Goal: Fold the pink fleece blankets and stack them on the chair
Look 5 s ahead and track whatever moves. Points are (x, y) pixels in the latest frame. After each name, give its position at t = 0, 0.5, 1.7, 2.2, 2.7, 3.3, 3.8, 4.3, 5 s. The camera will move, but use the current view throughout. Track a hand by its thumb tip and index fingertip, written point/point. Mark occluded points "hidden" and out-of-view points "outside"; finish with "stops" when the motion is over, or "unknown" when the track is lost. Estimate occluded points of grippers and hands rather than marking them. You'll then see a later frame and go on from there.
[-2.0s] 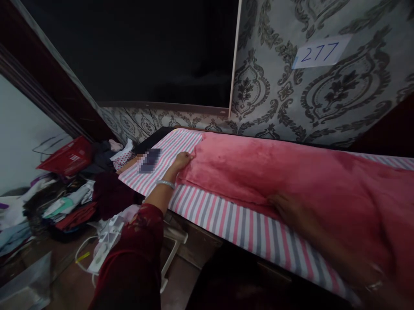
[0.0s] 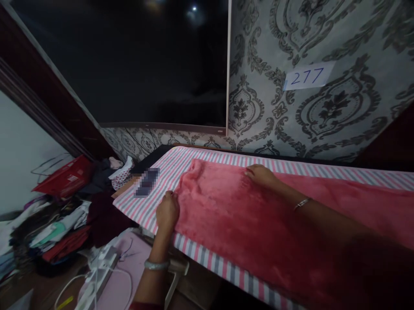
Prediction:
pink fleece blanket: (307, 237) (281, 225) (254, 223) (279, 234) (271, 229) (268, 227) (274, 225) (279, 227) (277, 215)
left hand: (175, 194)/(173, 194) (174, 196)/(172, 196) (174, 198)/(171, 197) (174, 195)/(172, 193) (167, 194)/(165, 194) (160, 201)/(160, 200) (159, 198)/(158, 199) (161, 199)/(158, 199) (181, 170)/(177, 170)
right hand: (246, 172)/(247, 174) (237, 166)/(238, 169) (204, 161)/(206, 164) (220, 164)/(221, 164) (213, 163)/(215, 163) (214, 160)/(215, 161) (224, 160)/(225, 163) (230, 163)/(232, 164) (254, 169)/(257, 171)

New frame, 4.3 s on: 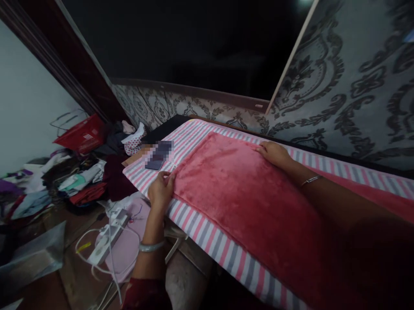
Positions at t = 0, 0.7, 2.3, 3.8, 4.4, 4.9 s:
pink fleece blanket: (310, 237) (307, 221) (373, 258) (352, 219) (410, 251) outside
left hand: (172, 176)/(168, 175) (196, 147)/(191, 146) (248, 151)/(248, 142) outside outside outside
right hand: (257, 148)/(258, 149) (288, 161)/(289, 164) outside unknown

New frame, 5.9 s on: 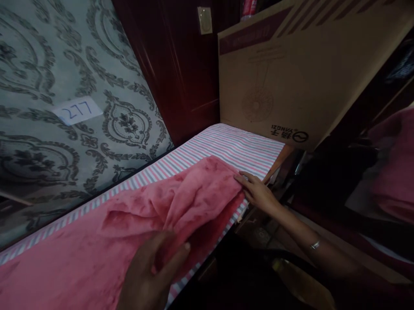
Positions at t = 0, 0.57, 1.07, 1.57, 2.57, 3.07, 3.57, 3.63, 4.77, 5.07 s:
pink fleece blanket: (133, 241) (139, 237) (133, 228) (188, 175) (195, 181) (188, 190) (186, 191) (185, 189) (177, 197) (165, 198)
left hand: (166, 261)/(175, 247) (147, 270)/(162, 251) (117, 168)/(120, 158) (178, 92)/(179, 87) (200, 139)/(199, 143) (179, 145)/(179, 148) (181, 147)/(179, 152) (184, 144)/(182, 149) (220, 163)/(219, 165) (219, 192)/(223, 188)
right hand: (244, 188)/(234, 177) (253, 192)/(239, 178) (247, 166)/(242, 163) (253, 115)/(254, 118) (262, 134)/(263, 135) stops

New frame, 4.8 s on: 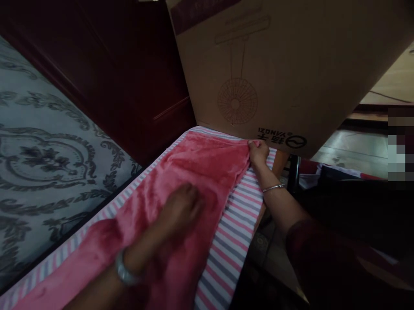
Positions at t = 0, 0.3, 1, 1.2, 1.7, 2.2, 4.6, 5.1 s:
pink fleece blanket: (146, 258) (115, 291) outside outside outside outside outside outside
left hand: (198, 200)/(199, 201) (203, 250)/(207, 240) (191, 273)/(199, 273) (140, 236)/(146, 243) (183, 289)/(188, 284) outside (143, 300)/(155, 287) outside/(184, 284)

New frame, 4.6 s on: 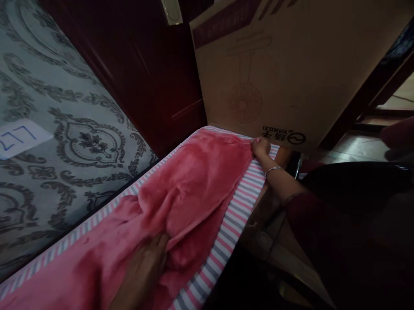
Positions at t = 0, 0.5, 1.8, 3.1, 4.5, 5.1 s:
pink fleece blanket: (133, 250) (134, 253) (145, 238) (193, 203) (197, 207) (148, 246)
left hand: (162, 248)/(171, 243) (172, 265)/(193, 241) (204, 209)/(210, 201) (194, 138)/(190, 144) (200, 135)/(198, 136) (117, 198)/(116, 195)
right hand: (252, 142)/(253, 143) (256, 139)/(255, 140) (261, 142)/(260, 144) (262, 138)/(262, 141) (270, 138)/(269, 139) (271, 141)/(273, 140)

